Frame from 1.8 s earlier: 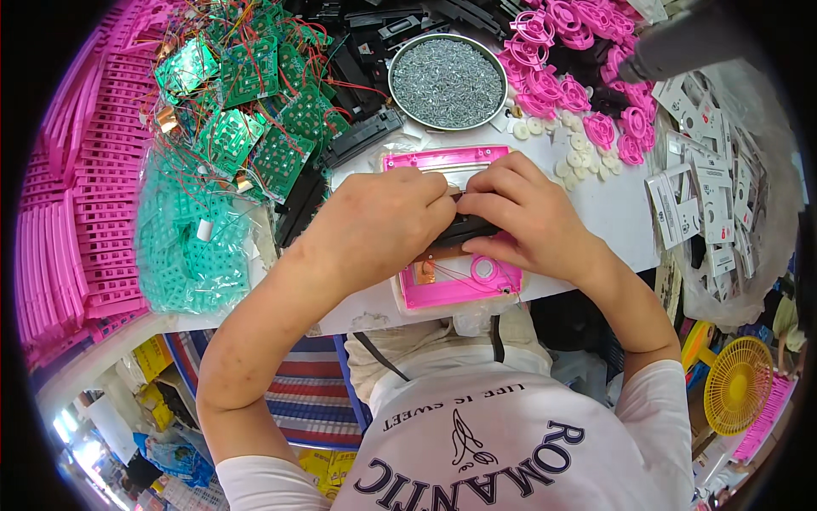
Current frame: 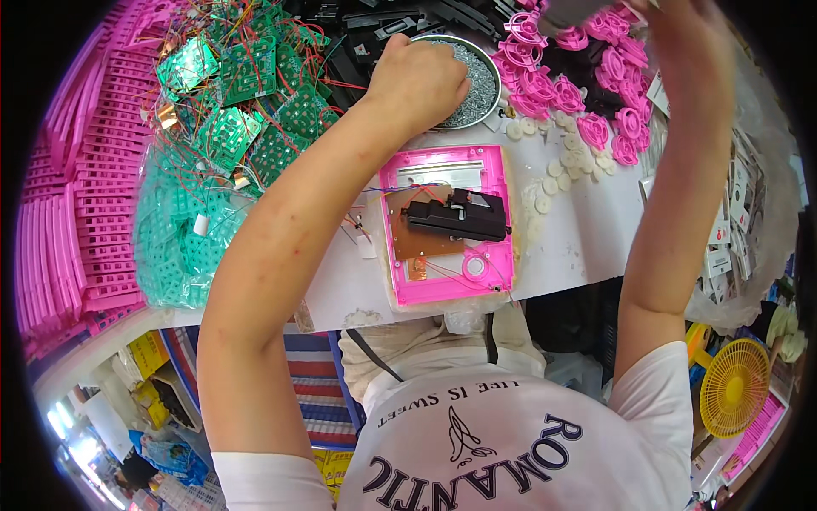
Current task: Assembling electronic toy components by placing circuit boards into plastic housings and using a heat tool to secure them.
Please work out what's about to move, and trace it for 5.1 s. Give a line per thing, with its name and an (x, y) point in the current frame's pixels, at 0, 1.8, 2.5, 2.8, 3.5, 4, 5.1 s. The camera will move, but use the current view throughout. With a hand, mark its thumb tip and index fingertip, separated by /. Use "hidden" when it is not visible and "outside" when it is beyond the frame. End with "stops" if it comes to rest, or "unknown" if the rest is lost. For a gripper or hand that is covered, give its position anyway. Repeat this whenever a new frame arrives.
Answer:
pink housing with circuit board: (449, 236) (449, 236) (449, 236) (449, 236) (441, 250) (437, 249) (456, 224)
black plastic mechanism: (457, 216) (462, 216) (469, 219) (463, 217) (459, 222) (458, 222) (439, 164)
gray electric screwdriver: hidden (708, 219) (706, 206) (687, 156) (652, 226) (639, 269) hidden
left hand: (464, 81)/(446, 79) (444, 191)/(438, 178) (456, 203)/(453, 178) (439, 240)/(436, 197) (447, 249)/(438, 206) (447, 248)/(442, 210) (458, 247)/(424, 170)

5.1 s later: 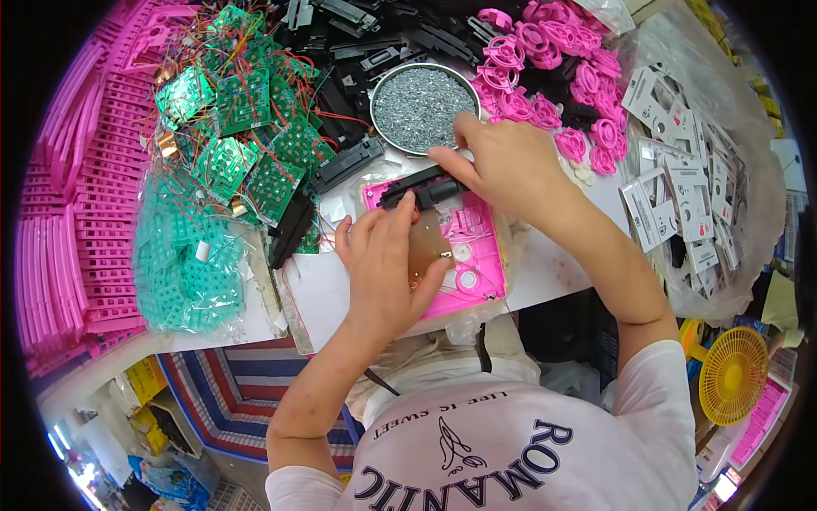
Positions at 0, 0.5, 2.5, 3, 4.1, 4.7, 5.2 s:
black plastic mechanism: (423, 189) (418, 191) (441, 187) (443, 193) hidden hidden hidden
gray electric screwdriver: hidden (624, 62) (637, 122) (538, 97) hidden (578, 37) (578, 37)
left hand: (445, 266)/(409, 196) (435, 261)/(411, 201) (453, 204)/(440, 189) (449, 206)/(437, 179) (369, 375)/(360, 360) (457, 321)/(458, 272) unknown
right hand: (444, 161)/(465, 149) (464, 209)/(438, 170) (509, 143)/(497, 95) (437, 145)/(448, 124) (479, 229)/(488, 223) (471, 248)/(469, 230) (472, 266)/(465, 256)

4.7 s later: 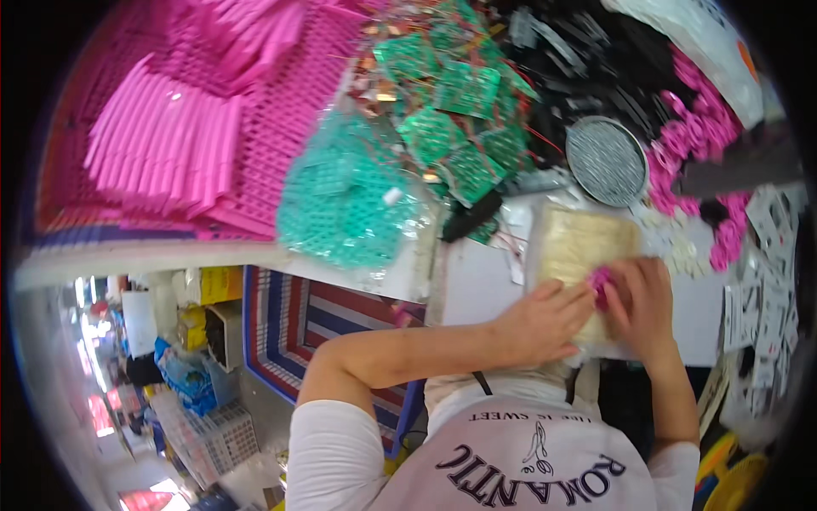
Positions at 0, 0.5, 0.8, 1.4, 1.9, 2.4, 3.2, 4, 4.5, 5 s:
pink wheel knob: (599, 282) (600, 286) (604, 288) (648, 301) stops
pink housing with keypad holes: hidden hidden hidden (512, 148) (580, 286) (589, 289) (599, 238) (600, 265) (615, 243) (582, 271)
white printed faceplate: hidden hidden hidden hidden hidden (766, 289) (592, 312) (569, 308) (579, 309) (542, 315)
left hand: (570, 350)/(589, 308) (108, 119)/(68, 155) (121, 87)/(133, 95) (404, 259)/(405, 216) (562, 297)/(552, 237) (556, 266)/(563, 242) (546, 313)/(548, 236) (527, 307)/(521, 231) (529, 309)/(514, 233) (493, 319)/(480, 240)
right hand: (609, 291)/(614, 276) (603, 307)/(603, 296) (602, 308)/(602, 296) (599, 320)/(591, 292) (717, 293)/(737, 264) (770, 304)/(788, 280) (638, 344)/(646, 280) (602, 339)/(610, 286) (613, 331)/(614, 272) (577, 352)/(587, 287)

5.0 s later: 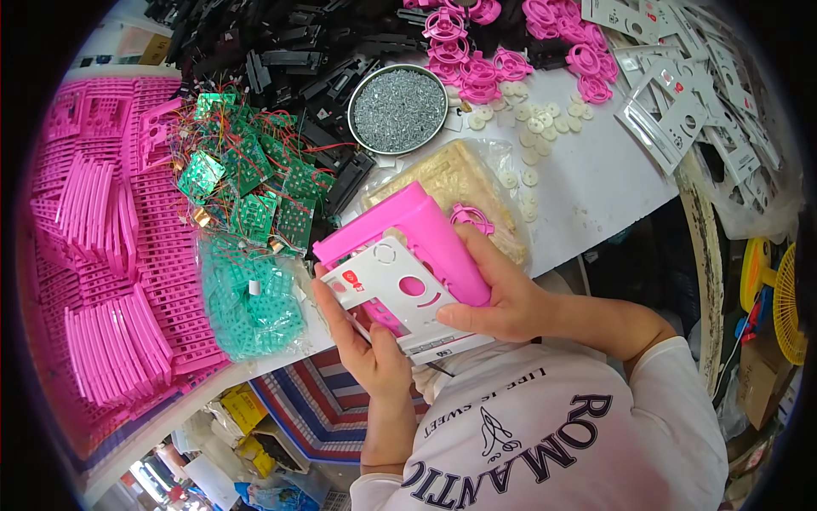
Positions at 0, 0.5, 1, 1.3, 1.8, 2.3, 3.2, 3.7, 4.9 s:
pink housing with keypad holes: (415, 236) (415, 239) (415, 244) (419, 247) (417, 252) (412, 266) (403, 267) (391, 242) (384, 182)
white printed faceplate: (402, 301) (399, 302) (395, 300) (403, 304) (399, 307) (399, 317) (387, 317) (381, 293) (391, 262)
left hand: (380, 326)/(317, 278) (378, 326)/(317, 275) (374, 326)/(316, 274) (377, 330)/(321, 279) (378, 333)/(322, 282) (383, 339)/(325, 294) (369, 340)/(315, 292) (318, 290)/(319, 268) (295, 292)/(333, 247)
right hand: (442, 319)/(420, 250) (446, 327)/(417, 252) (442, 324)/(417, 253) (441, 324)/(416, 258) (440, 326)/(417, 252) (437, 331)/(410, 270) (433, 336)/(404, 272) (448, 326)/(418, 273) (474, 309)/(448, 267)

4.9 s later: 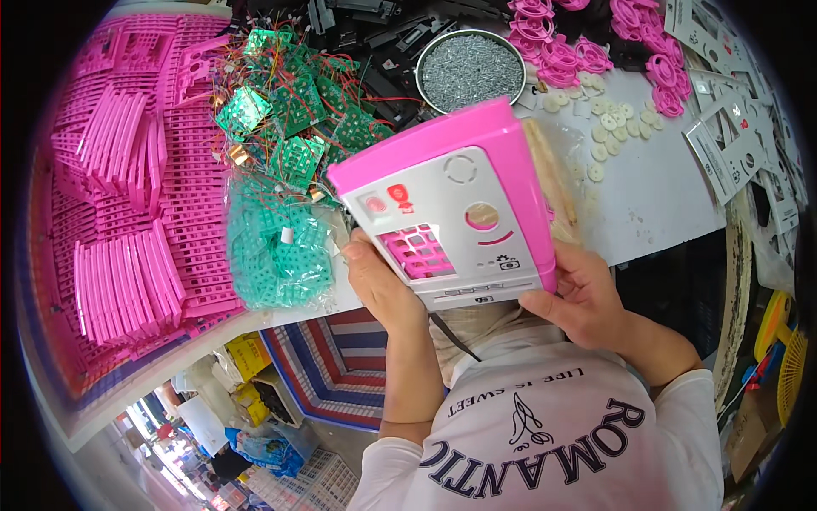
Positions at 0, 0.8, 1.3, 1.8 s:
pink housing with keypad holes: (453, 147) (467, 124) (502, 253) (499, 214)
white printed faceplate: (447, 233) (464, 203) (495, 293) (500, 251)
left hand: (335, 249)/(382, 207) (375, 243)/(411, 200) (434, 222)/(435, 204) (421, 203)/(436, 171)
right hand: (525, 298)/(506, 248) (545, 267)/(526, 221) (562, 178)/(530, 156) (549, 195)/(531, 150)

